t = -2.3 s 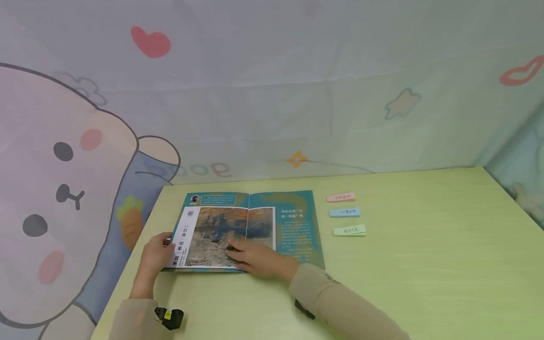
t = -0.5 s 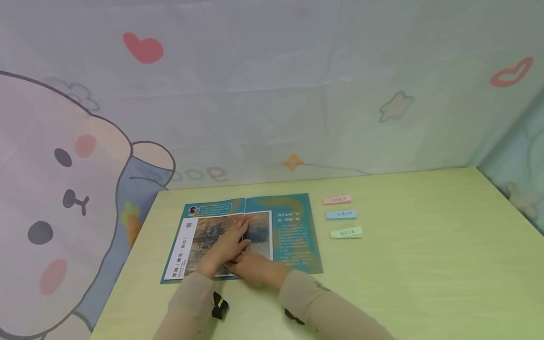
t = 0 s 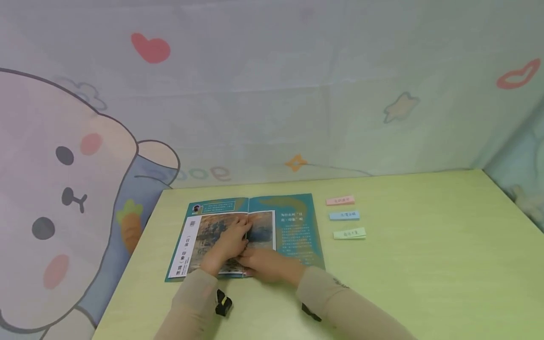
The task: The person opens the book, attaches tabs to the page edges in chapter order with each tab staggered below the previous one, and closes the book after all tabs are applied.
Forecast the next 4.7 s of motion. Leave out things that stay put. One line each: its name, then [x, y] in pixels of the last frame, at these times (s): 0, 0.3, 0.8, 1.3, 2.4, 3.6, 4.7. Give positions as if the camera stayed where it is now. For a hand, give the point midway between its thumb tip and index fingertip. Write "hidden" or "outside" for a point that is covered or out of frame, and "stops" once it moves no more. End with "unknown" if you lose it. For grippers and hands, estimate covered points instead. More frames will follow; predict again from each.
left hand: [251, 227] [258, 223] [272, 217] [289, 210] [315, 201] [323, 198] [326, 198]
right hand: [240, 260] [257, 248] [291, 222] [320, 209] [345, 197] [343, 198] [337, 197]

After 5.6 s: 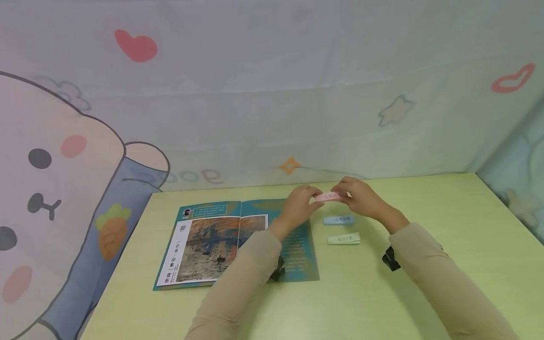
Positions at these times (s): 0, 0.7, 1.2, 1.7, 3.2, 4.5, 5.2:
single pink sticky tab: [328, 196] [329, 213] [330, 240] [333, 256] [329, 235] [339, 215] [337, 215]
pink sticky tab pad: [328, 197] [329, 214] [330, 241] [333, 257] [329, 237] [346, 249] [348, 274]
left hand: [318, 198] [320, 215] [320, 242] [320, 256] [318, 236] [331, 249] [333, 271]
right hand: [329, 194] [333, 211] [332, 236] [333, 250] [333, 233] [346, 215] [342, 215]

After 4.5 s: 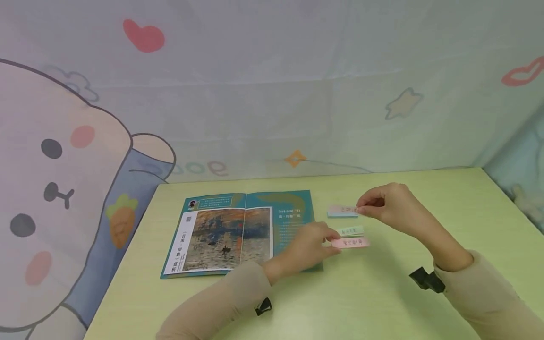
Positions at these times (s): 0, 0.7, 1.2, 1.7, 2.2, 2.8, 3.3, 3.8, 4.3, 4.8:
single pink sticky tab: [343, 209] [341, 209] [337, 210] [331, 200] [323, 203] stops
pink sticky tab pad: [349, 243] [351, 267] [350, 267] stops
left hand: [334, 242] [335, 264] [332, 261] [299, 207] [298, 206] [306, 211] [310, 212] stops
right hand: [350, 209] [345, 209] [340, 206] [332, 195] [323, 197] stops

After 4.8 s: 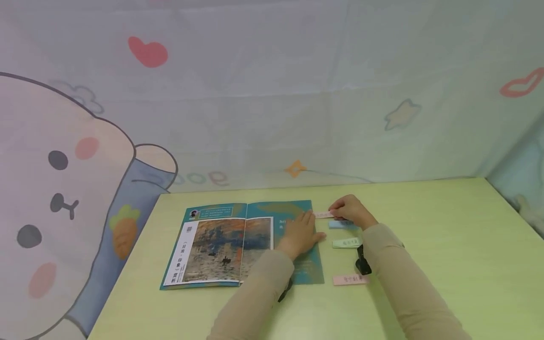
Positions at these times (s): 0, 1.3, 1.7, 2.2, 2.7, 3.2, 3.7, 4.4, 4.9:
right hand: [325, 208] [333, 201] [333, 208] [326, 226] [319, 240] [317, 244] [316, 245] [317, 244] [317, 237]

